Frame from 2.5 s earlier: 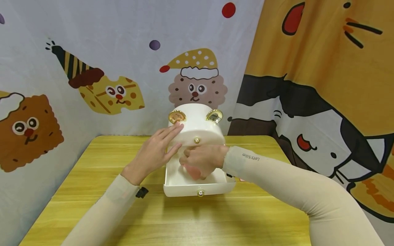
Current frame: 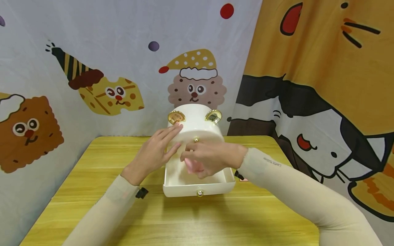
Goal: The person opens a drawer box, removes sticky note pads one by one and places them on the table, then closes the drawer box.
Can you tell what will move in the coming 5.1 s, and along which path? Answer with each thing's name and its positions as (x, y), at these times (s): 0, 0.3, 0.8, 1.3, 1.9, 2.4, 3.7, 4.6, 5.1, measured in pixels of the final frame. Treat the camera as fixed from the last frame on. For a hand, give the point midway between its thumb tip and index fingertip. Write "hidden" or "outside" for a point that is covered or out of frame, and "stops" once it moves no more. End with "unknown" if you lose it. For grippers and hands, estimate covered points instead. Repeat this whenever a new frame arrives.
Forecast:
pink sticky note pad: (194, 165) (197, 164) (202, 164) (212, 163) (221, 161) (229, 159) (244, 149) (248, 148) (250, 147)
right hand: (190, 168) (192, 168) (197, 168) (207, 167) (217, 165) (225, 163) (241, 152) (245, 151) (247, 150)

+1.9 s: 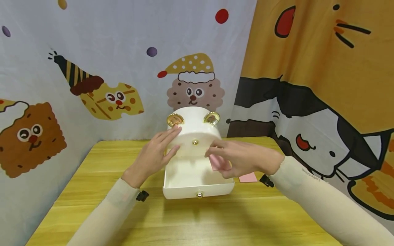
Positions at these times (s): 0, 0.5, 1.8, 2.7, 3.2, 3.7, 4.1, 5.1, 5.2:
pink sticky note pad: (219, 162) (226, 159) (241, 150) (246, 148) (248, 148) (251, 149) (252, 150) (255, 155) (255, 155)
right hand: (215, 166) (223, 163) (239, 153) (244, 151) (245, 151) (248, 153) (249, 154) (253, 158) (253, 159)

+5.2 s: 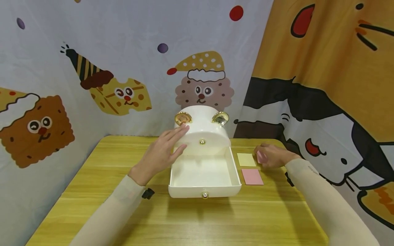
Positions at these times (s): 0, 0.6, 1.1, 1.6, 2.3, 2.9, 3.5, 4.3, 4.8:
right hand: (260, 161) (259, 160) (260, 160) (259, 161) (258, 157) (255, 159) (251, 161) (247, 162) (245, 164)

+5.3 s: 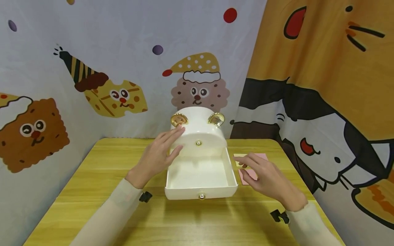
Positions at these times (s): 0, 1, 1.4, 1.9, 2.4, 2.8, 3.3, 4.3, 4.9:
white rectangular drawer with gold knob: (201, 180) (201, 180) (201, 180) (201, 180) (200, 181) (201, 180) (200, 181) (200, 173) (200, 169)
right hand: (239, 168) (225, 182) (216, 191) (207, 200) (203, 204) (201, 202) (202, 200) (201, 189) (201, 181)

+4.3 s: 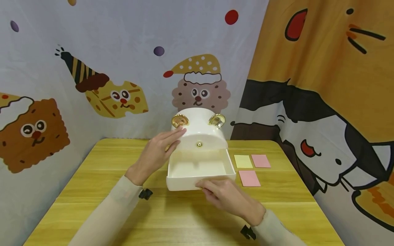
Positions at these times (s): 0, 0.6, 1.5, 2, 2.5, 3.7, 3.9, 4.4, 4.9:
white rectangular drawer with gold knob: (201, 174) (201, 170) (200, 164) (200, 162) (200, 160) stops
right hand: (202, 190) (202, 182) (201, 174) (200, 170) (198, 166) (198, 162) stops

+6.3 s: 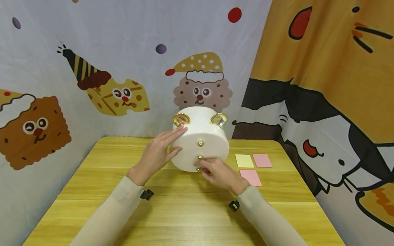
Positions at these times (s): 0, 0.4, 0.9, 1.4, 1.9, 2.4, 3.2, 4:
right hand: (199, 169) (199, 172) (199, 171) (198, 172) (198, 174) (199, 177) (199, 179) (200, 182)

